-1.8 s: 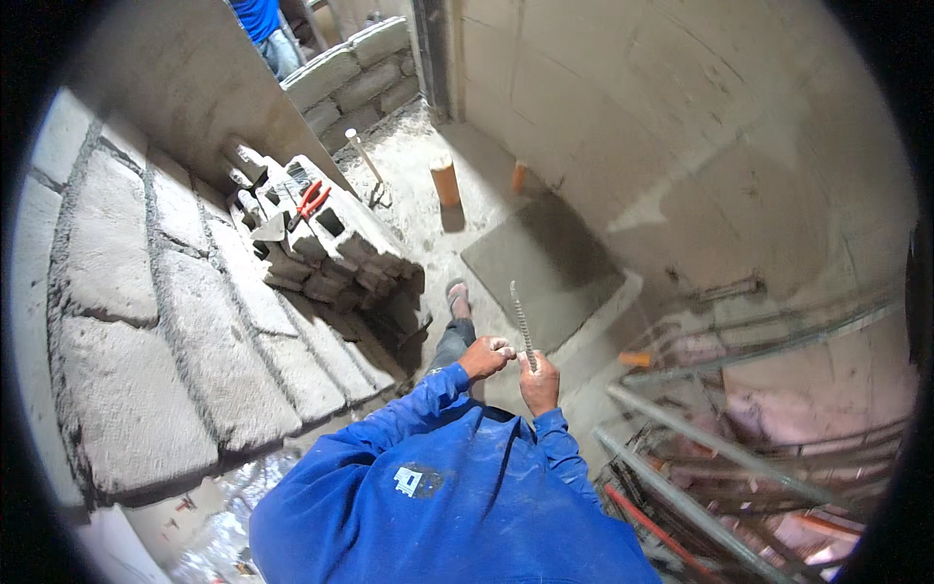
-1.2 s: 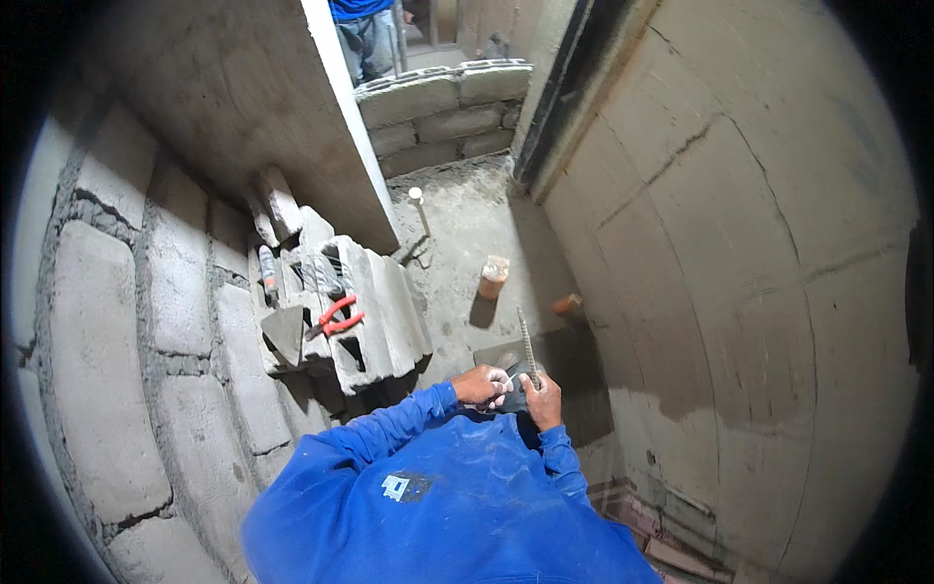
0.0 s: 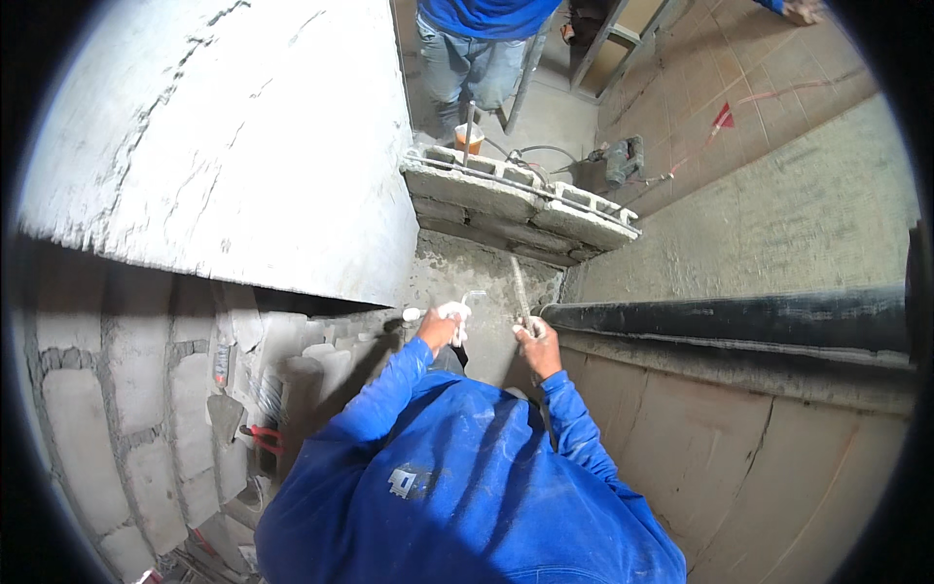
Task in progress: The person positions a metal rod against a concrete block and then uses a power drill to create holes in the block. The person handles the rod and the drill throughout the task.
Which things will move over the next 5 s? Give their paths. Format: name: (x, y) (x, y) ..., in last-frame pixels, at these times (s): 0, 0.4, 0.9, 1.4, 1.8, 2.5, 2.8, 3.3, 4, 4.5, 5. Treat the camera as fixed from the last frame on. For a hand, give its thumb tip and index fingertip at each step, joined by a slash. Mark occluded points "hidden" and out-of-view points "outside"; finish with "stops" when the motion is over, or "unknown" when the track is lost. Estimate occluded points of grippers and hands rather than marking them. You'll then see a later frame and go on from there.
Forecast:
short hooked rebar tool: (521, 296) (521, 239) (512, 195) (513, 193) (515, 188) (500, 176) (501, 176) (508, 186) (533, 195) stops
bent tie wire: (468, 298) (449, 206) (453, 187) (469, 184) (474, 183) hidden hidden hidden hidden hidden hidden
long straight rebar rod: (521, 187) (521, 187) (521, 187) (521, 187) (521, 187) (513, 185) (513, 188) (509, 190) (510, 187) (503, 196) (504, 196)
left hand: (459, 314)/(468, 314) (452, 228)/(456, 227) (457, 203)/(460, 203) (465, 196)/(469, 196) (470, 196)/(472, 195) (478, 190)/(484, 195) (485, 196)/(486, 203) (463, 202)/(464, 205) (435, 184)/(430, 193) stops
right hand: (515, 328)/(518, 323) (528, 266)/(526, 266) (519, 209)/(515, 212) (519, 206)/(517, 212) (520, 200)/(519, 205) (510, 187)/(513, 190) (514, 186)/(517, 183) (520, 197)/(520, 203) (528, 205)/(530, 210) (545, 213)/(548, 211) (546, 216)/(549, 211)

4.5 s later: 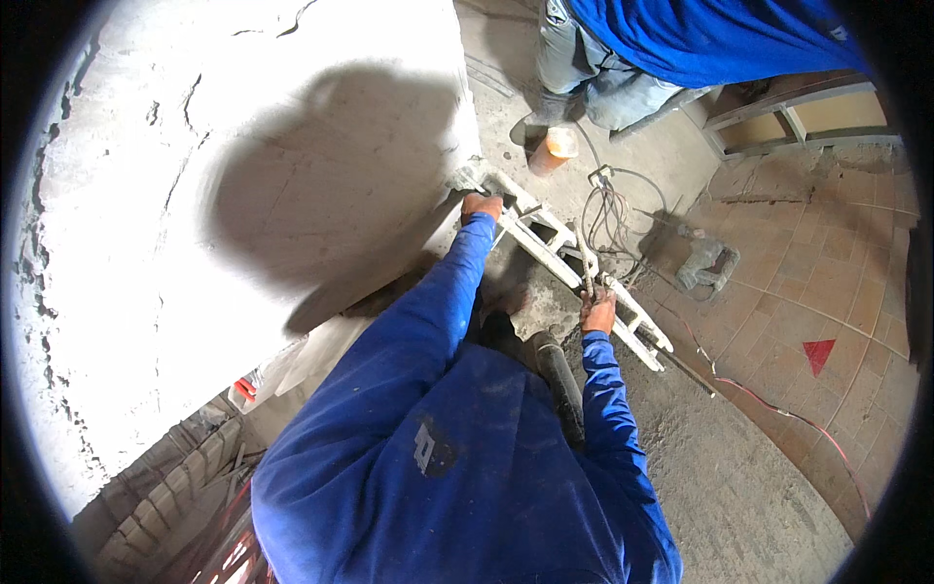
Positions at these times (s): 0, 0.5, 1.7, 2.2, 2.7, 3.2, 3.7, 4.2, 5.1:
long straight rebar rod: (553, 255) (553, 258) (538, 250) (541, 252) (534, 248) (539, 253) (543, 252) (541, 257) (550, 272)
left hand: (497, 201)/(486, 208) (492, 202)/(482, 208) (459, 221)/(458, 210) (471, 189)/(470, 189) (459, 181)/(463, 184) (467, 173)/(462, 180) (467, 184)/(459, 184) (467, 223)/(471, 206) (465, 219)/(467, 209)
right hand: (589, 291)/(594, 289) (588, 294)/(594, 290) (585, 296)/(588, 285) (580, 292)/(586, 281) (577, 291)/(582, 280) (577, 288)/(580, 279) (578, 291)/(582, 282) (580, 304)/(591, 290) (573, 311)/(588, 292)

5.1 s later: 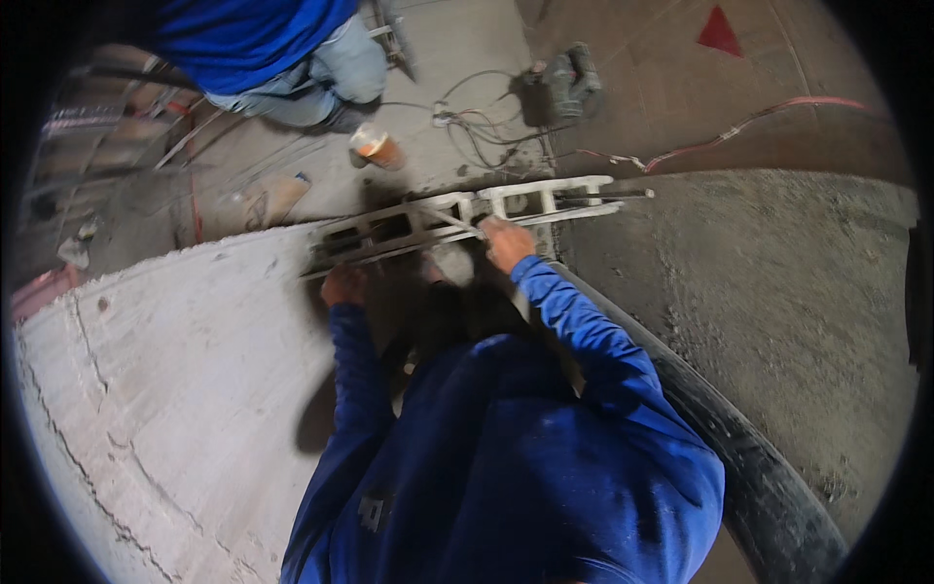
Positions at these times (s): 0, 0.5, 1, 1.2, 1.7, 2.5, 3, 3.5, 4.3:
short hooked rebar tool: (452, 220) (451, 227) (458, 255) (541, 246) (597, 322) (555, 279) (557, 286) (539, 276) (558, 282)
long straight rebar rod: (445, 239) (456, 245) (388, 298) (359, 249) (509, 300) (519, 257) (524, 274) (504, 277) (476, 259)
left hand: (360, 271)/(356, 262) (328, 290)/(327, 280) (441, 299)/(443, 290) (448, 282)/(455, 265) (511, 320)/(510, 302) (419, 267)/(416, 257) (426, 308)/(426, 298) (433, 331)/(428, 326) (431, 286)/(425, 279)
right hand: (490, 246)/(483, 221) (484, 248)/(479, 233) (462, 298)/(465, 288) (508, 298)/(516, 296) (603, 310)/(584, 275) (562, 258)/(547, 256) (558, 264)/(547, 270) (532, 258)/(525, 267) (546, 269)/(539, 274)

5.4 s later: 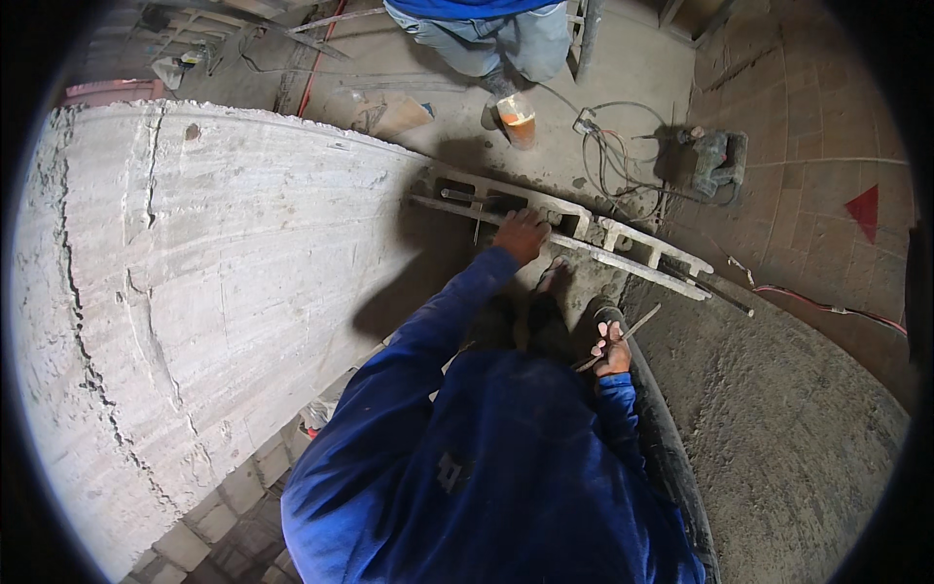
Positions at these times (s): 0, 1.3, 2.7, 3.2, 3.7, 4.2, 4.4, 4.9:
short hooked rebar tool: (623, 336) (615, 322) (639, 295) (623, 300) (635, 297) (628, 305) (634, 307) (642, 300)
left hand: (543, 236)/(543, 230) (527, 230)/(528, 222) (430, 201)/(437, 209) (441, 209)/(440, 199) (432, 187)/(433, 193) (439, 192)/(439, 194) (441, 200)/(439, 196) (435, 209)/(432, 199)
right hand: (618, 322)/(612, 323) (612, 308)/(605, 308) (663, 269)/(656, 277) (655, 268)/(651, 287) (661, 269)/(657, 278) (654, 276)/(651, 281) (655, 279)/(654, 283) (666, 273)/(659, 279)

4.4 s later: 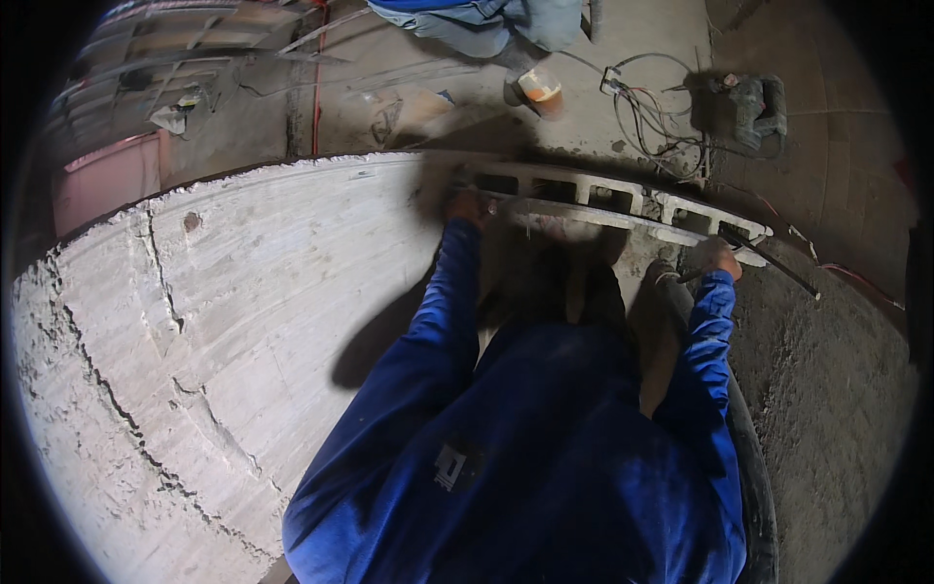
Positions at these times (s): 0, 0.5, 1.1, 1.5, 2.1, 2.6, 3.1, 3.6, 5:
short hooked rebar tool: (693, 272) (702, 268) (706, 269) (706, 269) (711, 271) (714, 272) (713, 271) (713, 276) (694, 224)
long straight rebar rod: (594, 215) (596, 215) (605, 220) (606, 219) (604, 219) (609, 220) (610, 220) (609, 227) (597, 225)
left hand: (483, 195)/(479, 190) (478, 202)/(473, 192) (481, 194)/(469, 171) (489, 198)/(483, 189) (489, 209)/(480, 198) (482, 189)/(485, 196) (486, 194)/(484, 196) (489, 205)/(482, 202) (661, 247)/(665, 233)
right hand: (711, 241)/(710, 245) (723, 237)/(717, 244) (723, 239)/(720, 247) (719, 242)/(718, 247) (722, 242)/(722, 247) (721, 238)/(721, 244) (732, 236)/(723, 236) (723, 243)/(718, 241) (703, 251)/(711, 242)

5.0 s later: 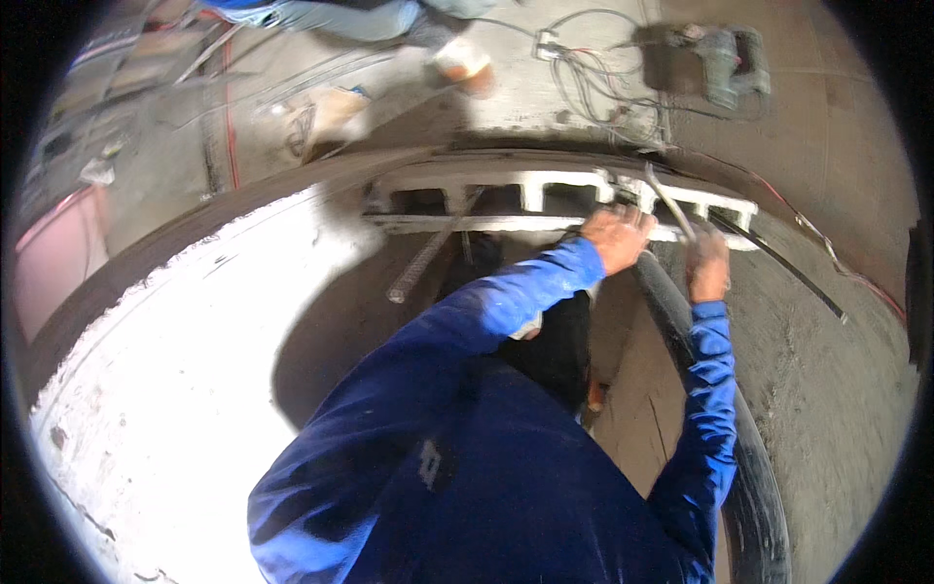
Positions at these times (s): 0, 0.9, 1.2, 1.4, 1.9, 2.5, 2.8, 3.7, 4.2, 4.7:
right hand: (688, 239)/(695, 227) (700, 244)/(706, 227) (704, 241)/(706, 224) (701, 233)/(708, 220) (696, 232)/(702, 210) (709, 246)/(711, 219) (711, 246)/(716, 224) (699, 243)/(698, 228) (696, 253)/(693, 226) (687, 256)/(697, 226)

